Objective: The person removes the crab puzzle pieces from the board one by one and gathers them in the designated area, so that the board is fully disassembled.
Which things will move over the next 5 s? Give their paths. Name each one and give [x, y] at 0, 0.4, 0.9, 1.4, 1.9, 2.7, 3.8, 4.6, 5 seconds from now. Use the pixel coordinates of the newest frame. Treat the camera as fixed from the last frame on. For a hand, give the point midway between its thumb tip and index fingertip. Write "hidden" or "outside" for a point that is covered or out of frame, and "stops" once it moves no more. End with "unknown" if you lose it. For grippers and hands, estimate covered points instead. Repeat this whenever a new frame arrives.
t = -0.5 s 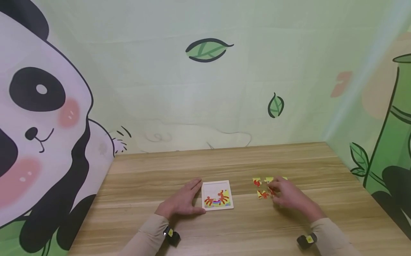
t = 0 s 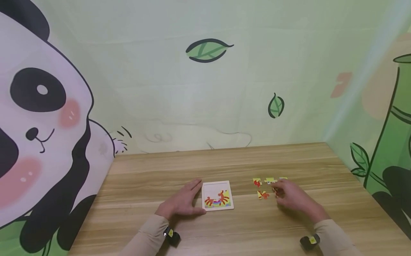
right hand: [266, 187] [268, 189] [268, 191] [268, 191] [268, 192] [266, 190] [251, 185] [231, 185] [223, 187]

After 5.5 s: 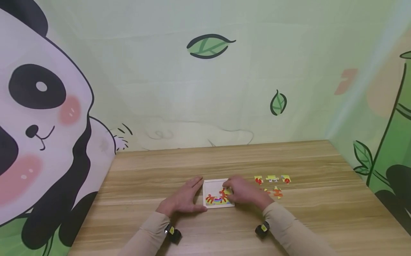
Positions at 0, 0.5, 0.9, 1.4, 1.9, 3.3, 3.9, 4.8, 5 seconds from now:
yellow and red crab-side puzzle piece: [225, 192] [225, 192] [224, 191] [226, 190] [227, 189] [242, 182] [254, 181] [270, 182] [274, 183]
right hand: [221, 187] [220, 187] [219, 187] [220, 187] [220, 186] [234, 177] [246, 177] [261, 178] [264, 178]

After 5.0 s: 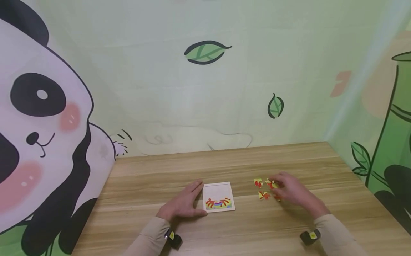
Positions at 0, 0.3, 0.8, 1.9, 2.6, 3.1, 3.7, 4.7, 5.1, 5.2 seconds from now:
yellow and red crab-side puzzle piece: [273, 186] [277, 186] [283, 189] [291, 193] [290, 195] [290, 195] hidden [291, 195] stops
right hand: [264, 181] [267, 181] [272, 183] [280, 188] [281, 191] [281, 191] [266, 188] [242, 188] [233, 187] [231, 187]

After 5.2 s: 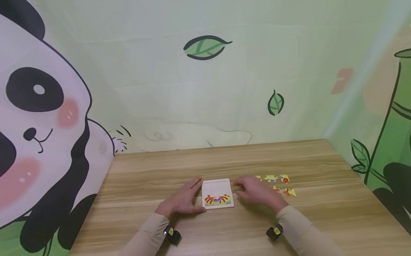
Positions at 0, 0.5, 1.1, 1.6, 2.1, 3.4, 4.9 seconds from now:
right hand: [230, 185] [220, 185] [212, 189] [209, 190] [206, 192] [206, 194] [205, 196]

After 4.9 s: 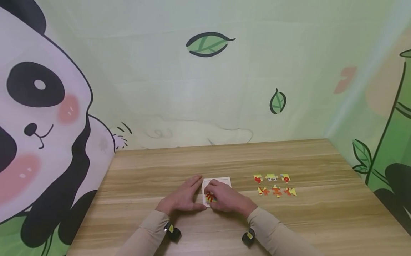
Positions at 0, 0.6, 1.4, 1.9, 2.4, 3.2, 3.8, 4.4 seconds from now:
striped crab-leg corner puzzle piece: [210, 197] [210, 196] [212, 195] [219, 191] [229, 188] [246, 186] [254, 191] [259, 194]
right hand: [205, 194] [206, 193] [207, 192] [213, 188] [222, 187] [237, 184] [245, 187] [249, 190]

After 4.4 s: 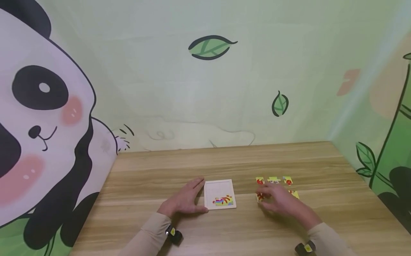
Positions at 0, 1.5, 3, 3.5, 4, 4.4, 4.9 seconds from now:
striped crab-leg corner puzzle piece: [261, 197] [269, 207] [267, 209] hidden hidden hidden hidden
right hand: [251, 192] [260, 203] [260, 203] [250, 198] [239, 194] [228, 194] [221, 195]

